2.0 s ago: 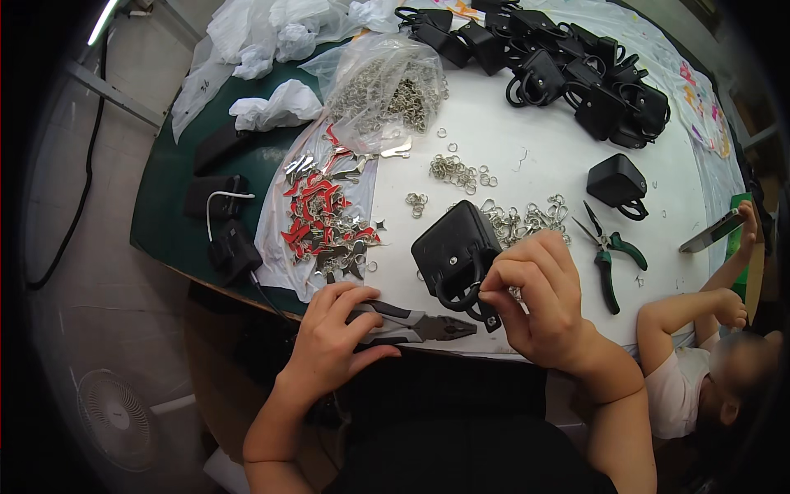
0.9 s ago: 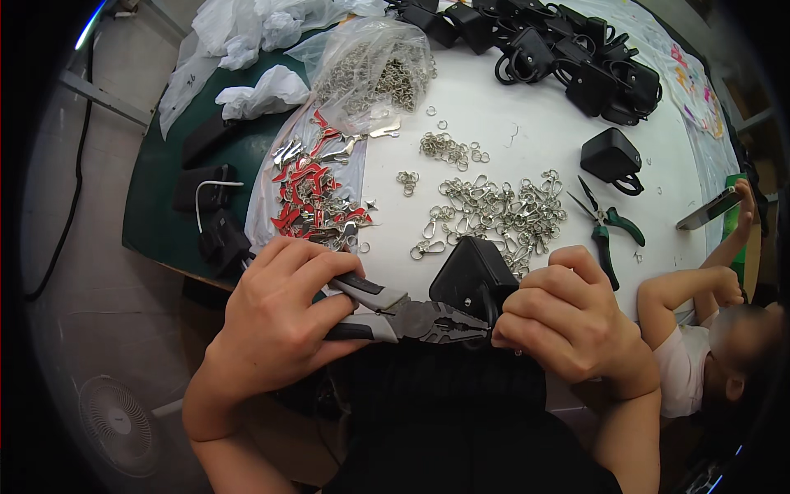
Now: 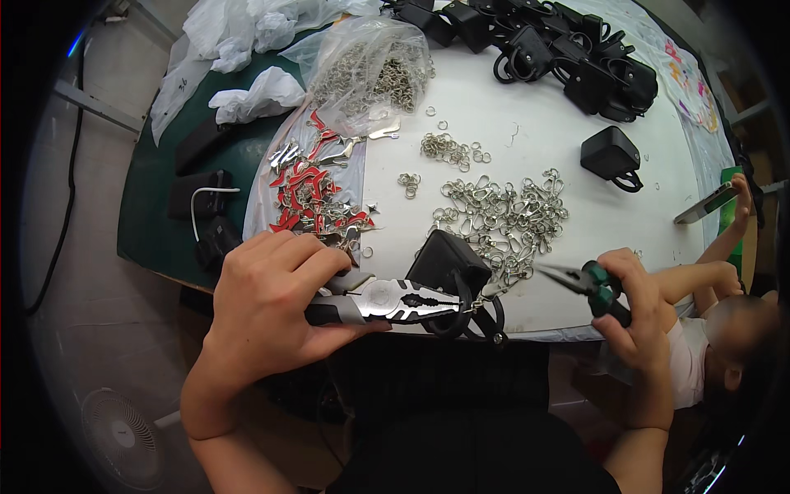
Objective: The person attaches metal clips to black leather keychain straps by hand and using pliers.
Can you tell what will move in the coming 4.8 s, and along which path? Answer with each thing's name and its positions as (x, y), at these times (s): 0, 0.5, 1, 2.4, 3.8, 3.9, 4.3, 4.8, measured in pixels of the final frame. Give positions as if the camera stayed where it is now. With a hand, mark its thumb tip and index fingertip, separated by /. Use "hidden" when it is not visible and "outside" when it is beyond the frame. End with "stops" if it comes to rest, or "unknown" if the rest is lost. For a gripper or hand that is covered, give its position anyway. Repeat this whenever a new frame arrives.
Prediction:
gray-handled combination pliers: (360, 300) (358, 311) (361, 308) (408, 293) stops
green-handled needle-nose pliers: (592, 284) (560, 323) (556, 327) (621, 240) (610, 229) stops
black mini leather handbag keychain: (449, 278) (447, 290) (441, 280) (261, 388) hidden hidden hidden hidden
silver swivel clasp: hidden hidden hidden (433, 255) (420, 231) (423, 225) (435, 227) (433, 233)
small silver jump ring: hidden hidden hidden hidden (486, 234) (481, 235) (475, 251) (481, 245)
left hand: (370, 327)/(335, 270) (370, 335)/(332, 280) (356, 316)/(331, 260) (239, 404)/(231, 392) (426, 235)/(421, 232) (433, 223)/(429, 223) (444, 213)/(440, 210) (446, 221)/(441, 215)
right hand: (584, 322)/(601, 264) (552, 353)/(580, 285) (541, 365)/(563, 299) (612, 264)/(634, 227) (492, 237)/(486, 227) (488, 241)/(482, 232) (484, 252)/(479, 248) (487, 250)/(483, 243)

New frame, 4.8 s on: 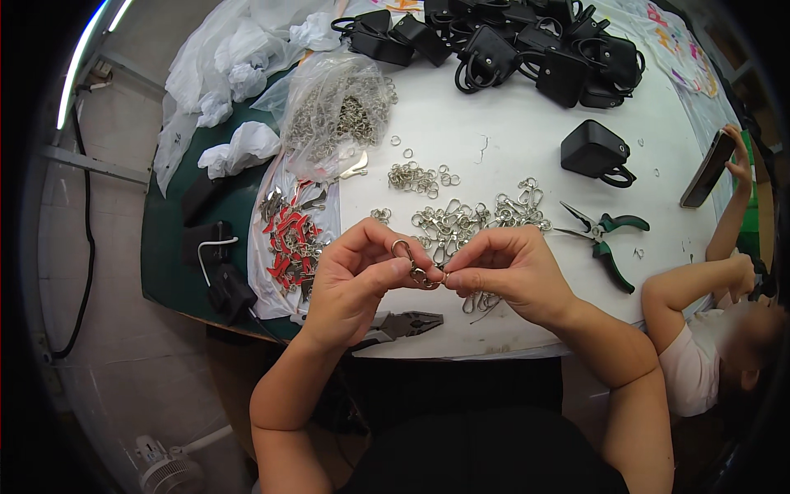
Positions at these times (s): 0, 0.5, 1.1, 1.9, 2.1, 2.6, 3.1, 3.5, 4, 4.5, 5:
gray-handled combination pliers: (386, 327) (386, 327) (386, 327) (386, 327) (386, 327) (386, 327) (348, 329) (373, 337) (383, 340) (344, 318) (336, 329)
green-handled needle-nose pliers: (600, 233) (600, 233) (600, 233) (600, 233) (600, 233) (600, 233) (600, 233) (600, 233) (600, 233) (605, 233) (523, 322)
black mini leather handbag keychain: (595, 151) (600, 152) (488, 274) (413, 301) (413, 299) (434, 302) (451, 305) (460, 312) (464, 309) (434, 302) (419, 327)
silver swivel clasp: (411, 262) (595, 267) (519, 289) hidden hidden hidden hidden hidden hidden (462, 303) (460, 311)
small silver jump ring: (444, 277) (613, 262) (522, 291) (466, 319) (467, 312) (469, 293) (484, 314) (480, 343) (476, 344) (435, 313) (428, 326)
left hand: (401, 261)/(398, 255) (588, 168)/(591, 123) (488, 309)/(458, 248) (442, 339)/(404, 311) (446, 343)/(368, 287) (413, 334)/(381, 283) (361, 346)/(336, 334) (342, 358)/(326, 342) (343, 362)/(324, 348) (319, 333)/(308, 307) (314, 334)/(309, 304)
right hand: (450, 281)/(447, 274) (606, 273)/(621, 263) (523, 304)/(528, 285) (459, 325)/(461, 309) (464, 320)/(467, 306) (472, 296)/(478, 289) (480, 317)/(491, 305) (476, 344)/(491, 330) (476, 350)/(486, 333) (607, 257)/(629, 211) (535, 344)/(551, 280)

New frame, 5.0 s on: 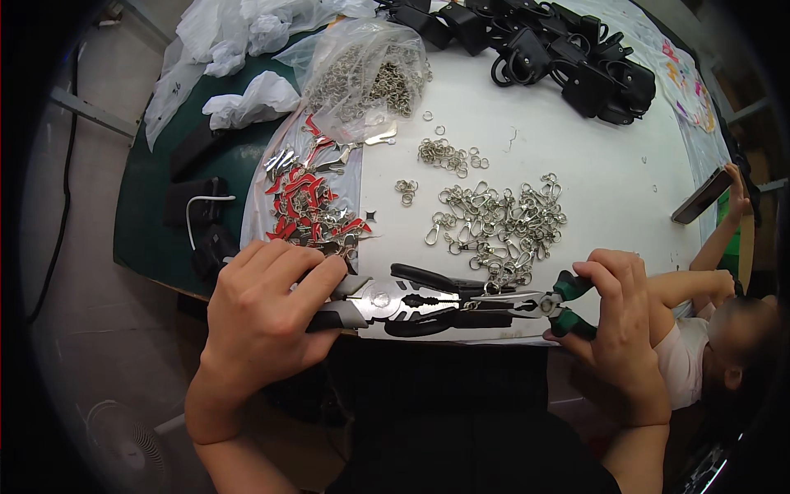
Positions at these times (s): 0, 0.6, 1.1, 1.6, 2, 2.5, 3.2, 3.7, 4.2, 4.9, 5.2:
gray-handled combination pliers: (360, 303) (362, 314) (354, 305) (404, 317) stops
green-handled needle-nose pliers: (555, 303) (550, 329) (577, 307) (554, 299) (603, 226) (609, 228) stops
black mini leather handbag keychain: (454, 304) (443, 316) (474, 305) (445, 313) (416, 279) (417, 275) stops
silver swivel clasp: (491, 290) (490, 305) (513, 286) (476, 304) (469, 291) (460, 275) (460, 275) (460, 275) (460, 275) hidden hidden
red high-heel charm with chain: hidden hidden hidden hidden hidden hidden (345, 219) (401, 191) (418, 203) (470, 238) (494, 230)
small silver jump ring: (463, 303) (467, 319) (496, 300) hidden hidden hidden hidden hidden hidden hidden hidden
small silver jump ring: hidden hidden hidden hidden hidden hidden (476, 197) (427, 209) (426, 200) (492, 200) (539, 192)
left hand: (326, 308)/(331, 271) (316, 316)/(329, 259) (365, 330)/(336, 288) (448, 343)/(436, 276) (426, 299)/(426, 246) (350, 222)/(341, 200) (346, 175)/(348, 174) (376, 163)/(377, 150) (395, 190)/(395, 176) (429, 321)/(408, 303) (429, 314)/(406, 298)
right hand: (551, 330)/(581, 266) (536, 371)/(557, 306) (559, 337)/(588, 284) (543, 322)/(556, 264) (566, 236)/(578, 196) (449, 134)/(454, 133) (481, 205)/(479, 194) (437, 213)/(433, 203) (432, 200)/(432, 198) (501, 203)/(486, 195) (553, 183)/(521, 184)

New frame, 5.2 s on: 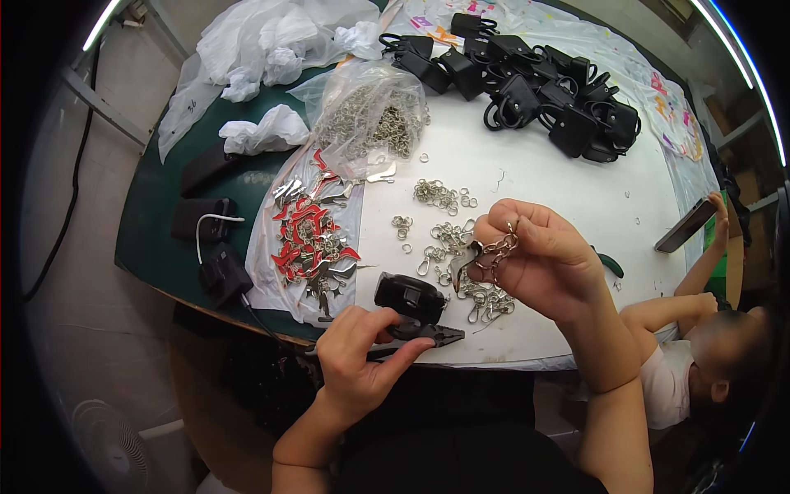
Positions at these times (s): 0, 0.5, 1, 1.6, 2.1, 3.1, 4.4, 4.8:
gray-handled combination pliers: (413, 336) (413, 336) (413, 336) (413, 336) (413, 336) (413, 336) (390, 353) (399, 350)
black mini leather handbag keychain: (410, 299) (428, 313) (447, 326) (454, 332) (449, 315) (447, 301) (463, 317) (466, 317)
red high-heel charm with chain: (473, 259) (505, 293) hidden hidden (484, 332) hidden hidden hidden
small silver jump ring: (511, 227) (506, 287) (457, 304) (459, 302) (466, 314) (474, 315) (479, 358) (481, 360)
left hand: (417, 337)/(397, 321) (412, 300)/(406, 275) (447, 315)/(448, 285) (453, 314)/(452, 287) (450, 321)/(447, 299) (423, 355)/(402, 331) (346, 379)/(337, 351) (341, 375)/(339, 349)
right hand: (523, 219)/(496, 221) (514, 290)/(509, 286) (462, 311)/(465, 301) (461, 309)/(463, 291) (476, 324)/(470, 309) (481, 323)/(487, 311) (487, 359)/(493, 344) (489, 364)/(493, 351)

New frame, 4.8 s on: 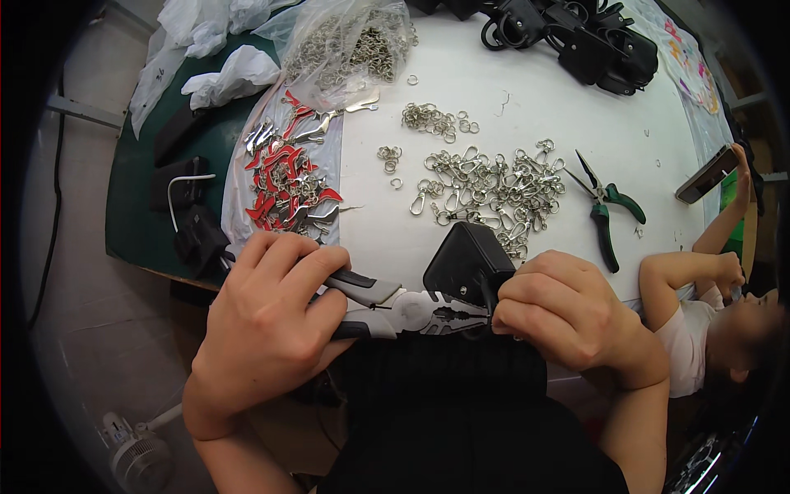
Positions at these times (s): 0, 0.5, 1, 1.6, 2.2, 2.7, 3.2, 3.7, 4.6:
gray-handled combination pliers: (389, 311) (343, 297) (333, 308) (331, 309) (349, 299) (373, 275) stops
green-handled needle-nose pliers: (602, 200) (610, 203) (557, 317) (545, 316) (555, 305) (583, 289) (605, 215) stops
black mini leather handbag keychain: (469, 268) (443, 262) (433, 273) (417, 257) (436, 259) (477, 256) (480, 272) (465, 295) (428, 317)
red high-heel charm with chain: hidden (478, 271) (476, 279) (467, 285) hidden hidden (509, 298) (505, 315) (459, 333)
small silver jump ring: (489, 320) (451, 303) (449, 317) (451, 312) (463, 299) (494, 281) hidden hidden hidden
left hand: (327, 342)/(317, 314) (316, 315)/(300, 263) (299, 326)/(296, 264) (299, 321)/(283, 255) (336, 314)/(307, 256) (447, 337)/(414, 294) (470, 320)/(464, 280) (472, 352)/(468, 308) (426, 366)/(414, 338)
right hand: (499, 323)/(503, 309) (609, 231)/(629, 192) (549, 339)/(578, 261) (531, 356)/(556, 285) (542, 342)/(570, 270) (562, 328)/(595, 258) (588, 244)/(609, 198) (477, 314)/(476, 290) (443, 345)/(434, 316)

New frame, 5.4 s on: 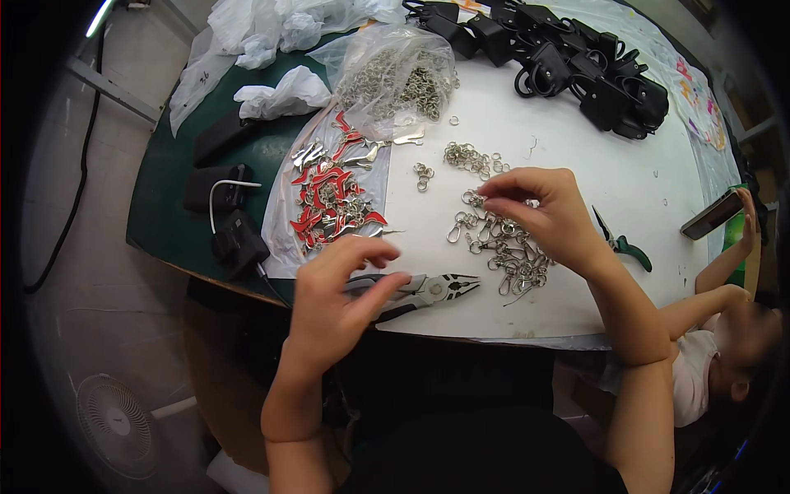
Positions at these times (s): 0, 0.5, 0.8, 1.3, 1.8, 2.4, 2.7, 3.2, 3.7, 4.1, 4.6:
black mini leather handbag keychain: (547, 68) (547, 68) (547, 68) (547, 68) (547, 68) (547, 68) (547, 68) (547, 68) (546, 67) (529, 236) (518, 238)
silver swivel clasp: hidden hidden hidden hidden hidden (483, 197) (498, 183) (512, 210) (585, 181) (567, 232) (553, 274)
small silver jump ring: (480, 198) (508, 238) (503, 241) (505, 237) (537, 208) (544, 204) (532, 214) (523, 227) (593, 173) (566, 228) (555, 272)
left hand: (394, 276)/(387, 251) (443, 233)/(442, 225) (453, 239)/(462, 214) (442, 223)/(453, 208) (479, 205)/(481, 188) (481, 191)/(491, 181) (485, 170)/(498, 166) (502, 196)/(514, 190) (519, 89)/(531, 74) (495, 131)/(534, 180) (538, 282)/(507, 185)
right hand: (489, 206)/(483, 195) (516, 241)/(512, 231) (509, 247)/(503, 240) (512, 244)/(509, 236) (543, 215)/(538, 204) (548, 211)/(546, 199) (537, 222)/(532, 210) (533, 229)/(529, 223) (592, 184)/(596, 182) (574, 231)/(567, 225) (558, 276)/(565, 264)

